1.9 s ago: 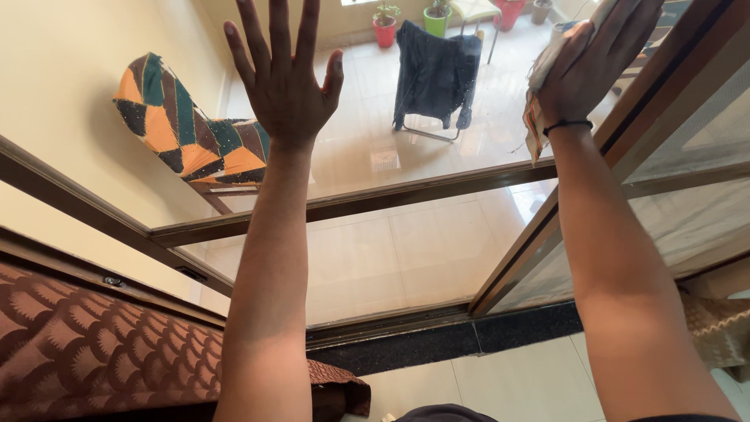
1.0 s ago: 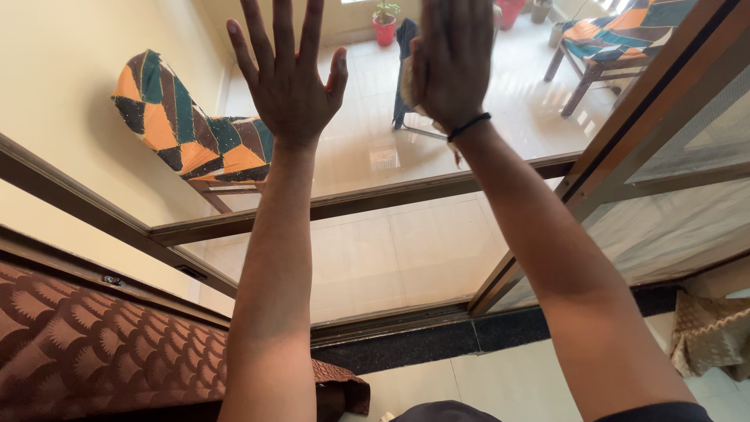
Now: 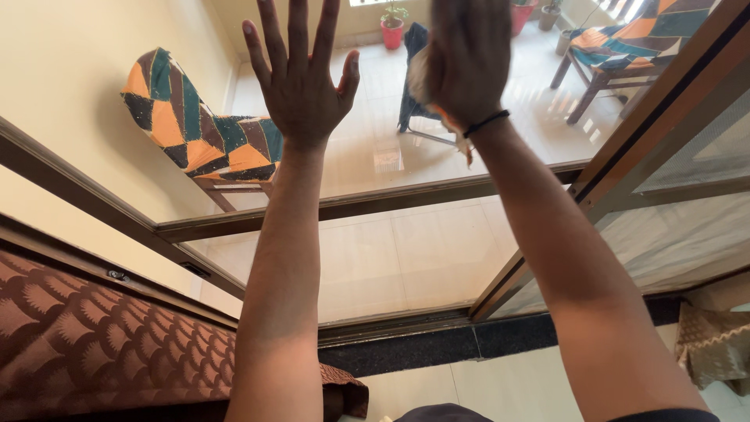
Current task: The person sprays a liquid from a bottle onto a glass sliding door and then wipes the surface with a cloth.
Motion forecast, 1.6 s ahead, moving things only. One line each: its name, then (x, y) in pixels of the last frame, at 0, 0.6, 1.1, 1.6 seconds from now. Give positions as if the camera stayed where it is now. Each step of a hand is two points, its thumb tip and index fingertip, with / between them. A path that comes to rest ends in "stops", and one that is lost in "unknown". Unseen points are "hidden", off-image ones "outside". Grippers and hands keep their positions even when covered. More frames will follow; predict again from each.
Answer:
striped cream cleaning cloth: (422, 80) (524, 79) (499, 67) (394, 56)
right hand: (437, 41)/outside (576, 13)/outside outside (396, 22)/outside

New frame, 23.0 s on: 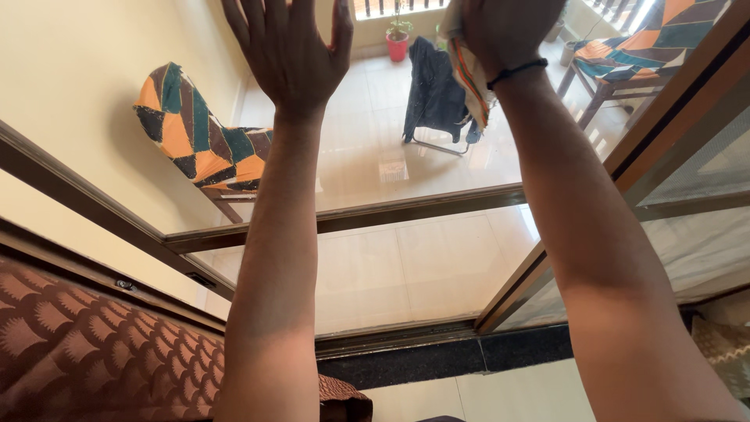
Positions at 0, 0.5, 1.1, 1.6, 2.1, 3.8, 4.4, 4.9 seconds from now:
striped cream cleaning cloth: hidden hidden (497, 69) (510, 80) (459, 70) hidden (524, 87) (517, 78)
left hand: (337, 2)/outside (339, 7)/outside (340, 35)/outside (341, 32)/outside (344, 32)/outside (339, 37)/outside stops

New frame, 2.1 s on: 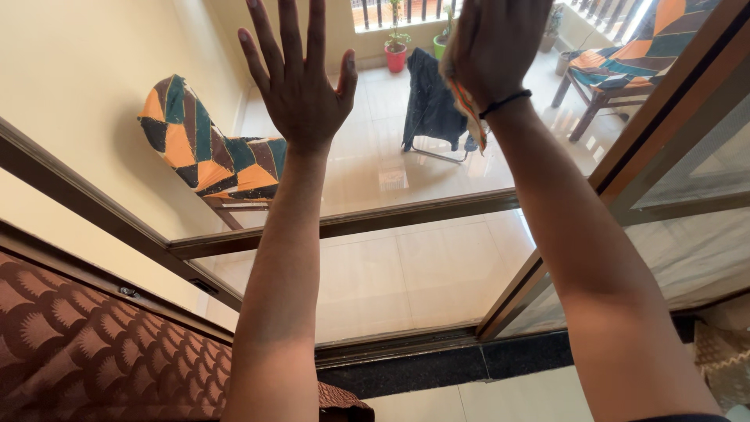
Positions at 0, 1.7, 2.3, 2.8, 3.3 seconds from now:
striped cream cleaning cloth: (455, 80) hidden (519, 95) (512, 86) hidden

